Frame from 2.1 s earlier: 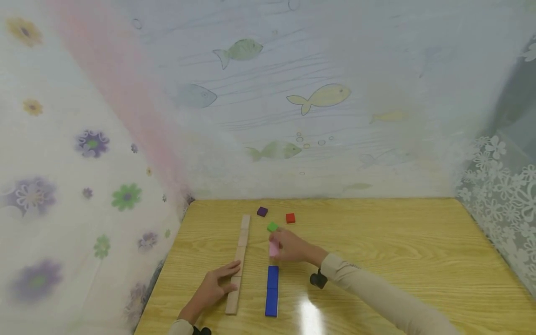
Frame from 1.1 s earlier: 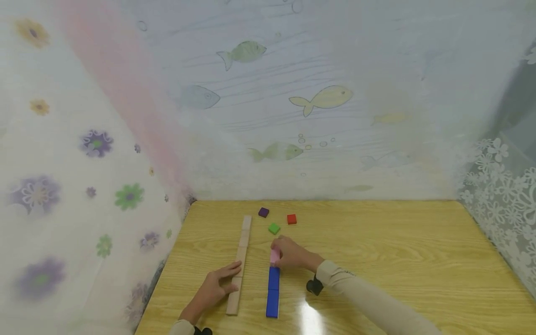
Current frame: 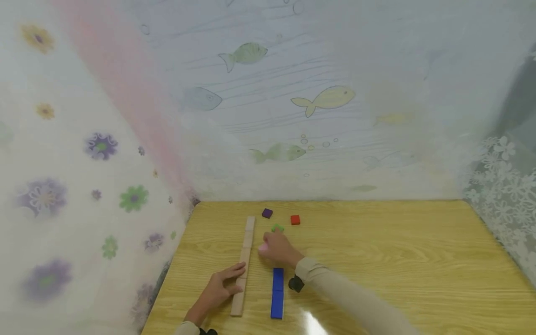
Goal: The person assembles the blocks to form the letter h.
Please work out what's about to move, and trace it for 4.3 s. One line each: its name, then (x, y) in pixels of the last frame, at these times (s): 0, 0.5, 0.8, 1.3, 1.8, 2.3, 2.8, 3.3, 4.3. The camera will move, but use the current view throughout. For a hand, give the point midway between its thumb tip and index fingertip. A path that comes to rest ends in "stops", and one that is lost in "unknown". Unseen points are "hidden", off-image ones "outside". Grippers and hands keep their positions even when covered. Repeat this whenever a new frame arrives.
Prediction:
right hand: (261, 247) (255, 245) (258, 246) (259, 247) (262, 240) (260, 224) (268, 229) (275, 233) (274, 232)

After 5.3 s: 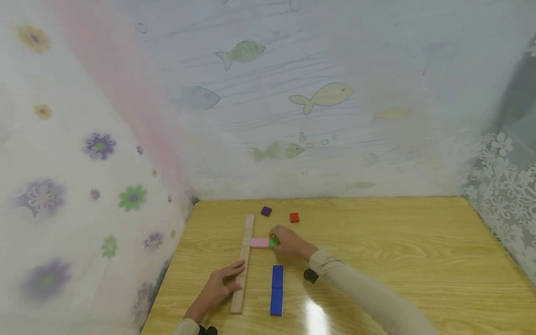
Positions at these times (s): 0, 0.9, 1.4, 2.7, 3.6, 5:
right hand: (270, 242) (264, 245) (263, 250) (266, 232) (283, 218) (290, 221)

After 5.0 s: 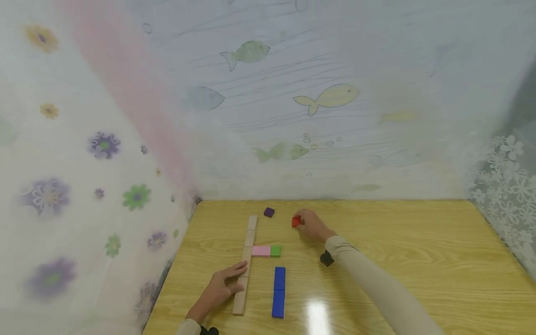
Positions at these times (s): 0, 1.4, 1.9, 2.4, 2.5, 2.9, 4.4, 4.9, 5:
red square block: (296, 221) (290, 240) (288, 247) (286, 251) stops
right hand: (293, 222) (287, 241) (285, 247) (284, 252) (283, 253) (282, 253) (280, 254) (280, 242) (280, 237)

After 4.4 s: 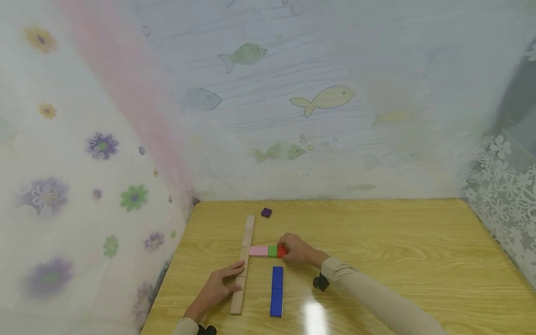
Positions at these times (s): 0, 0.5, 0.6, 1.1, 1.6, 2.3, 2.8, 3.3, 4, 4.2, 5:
purple square block: (266, 212) (266, 212) (266, 212) (266, 212) (266, 212) (265, 214) (264, 216) (267, 220) (276, 220) (274, 223) (277, 235)
right hand: (277, 253) (278, 241) (277, 237) (270, 226) (267, 216) (261, 217) (259, 218) (264, 222) (271, 221) (269, 225) (271, 237)

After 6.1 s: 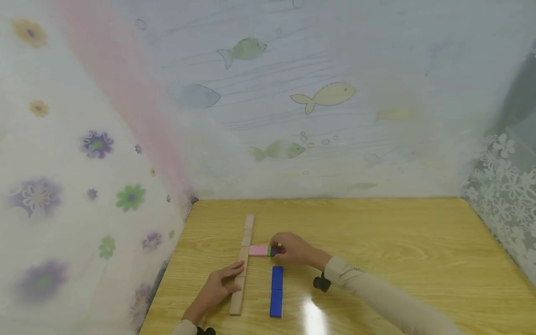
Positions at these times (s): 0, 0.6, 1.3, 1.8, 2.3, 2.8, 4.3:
purple square block: (276, 251) (277, 259) (276, 263) (276, 262) (277, 262) (280, 262) (282, 261)
right hand: (270, 252) (271, 261) (270, 266) (267, 284) (269, 286) (272, 286) (275, 282)

